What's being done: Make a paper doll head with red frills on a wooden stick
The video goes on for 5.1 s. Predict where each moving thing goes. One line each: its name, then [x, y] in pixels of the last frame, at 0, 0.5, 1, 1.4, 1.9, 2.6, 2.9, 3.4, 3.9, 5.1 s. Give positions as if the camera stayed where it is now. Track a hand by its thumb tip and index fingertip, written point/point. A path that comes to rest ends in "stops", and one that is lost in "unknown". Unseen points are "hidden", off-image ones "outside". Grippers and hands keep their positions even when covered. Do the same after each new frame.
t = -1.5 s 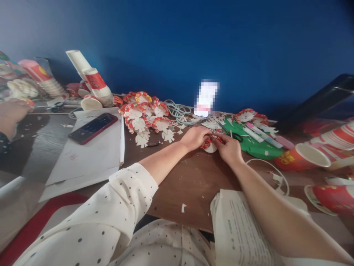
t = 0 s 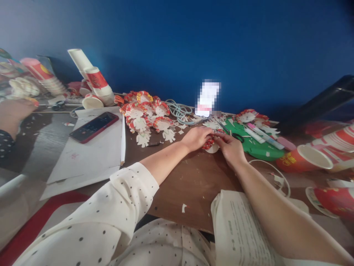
left hand: [211, 136]/[213, 137] [209, 135]/[213, 139] [211, 136]/[214, 139] [210, 135]/[218, 137] [220, 142]/[219, 139] [215, 137]/[215, 136] [215, 138]/[213, 137] [213, 137]/[214, 133] [214, 139]/[217, 136] [214, 135]/[211, 137]
right hand: [214, 137]/[212, 134] [213, 138]/[211, 134] [212, 138]/[211, 134] [213, 138]/[212, 135] [221, 133]/[219, 132] [218, 135]/[216, 133] [217, 134]/[214, 134] [216, 137]/[213, 132] [217, 136]/[213, 134] [211, 140]/[209, 138]

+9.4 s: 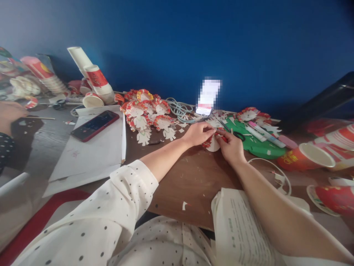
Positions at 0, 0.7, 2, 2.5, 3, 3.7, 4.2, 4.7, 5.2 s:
left hand: [215, 130]/[214, 131] [212, 134]/[215, 132] [212, 134]/[216, 135] [211, 134]/[213, 138] [211, 134]/[214, 137] [212, 135]/[218, 132] [214, 141]/[215, 139] [212, 138]/[212, 137] [210, 135]/[212, 135]

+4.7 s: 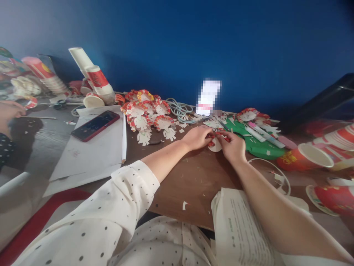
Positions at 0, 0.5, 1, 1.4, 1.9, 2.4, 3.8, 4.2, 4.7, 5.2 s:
left hand: [212, 138]/[212, 137] [210, 135]/[213, 135] [211, 133]/[213, 133] [211, 133]/[213, 132] [212, 133]/[215, 133] [212, 133]/[215, 134] [213, 135]/[215, 135] [211, 135]/[213, 136] [212, 135]/[215, 134] [214, 134]/[220, 135]

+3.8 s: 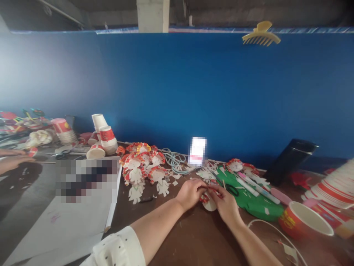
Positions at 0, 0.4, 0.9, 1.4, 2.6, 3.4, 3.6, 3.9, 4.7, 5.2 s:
left hand: [206, 189]/[208, 189] [204, 189]/[206, 190] [205, 189]/[207, 188] [206, 189]/[212, 190] [201, 185]/[204, 182] [204, 185]/[205, 183] [203, 184]/[205, 183] [204, 187]/[206, 184] stops

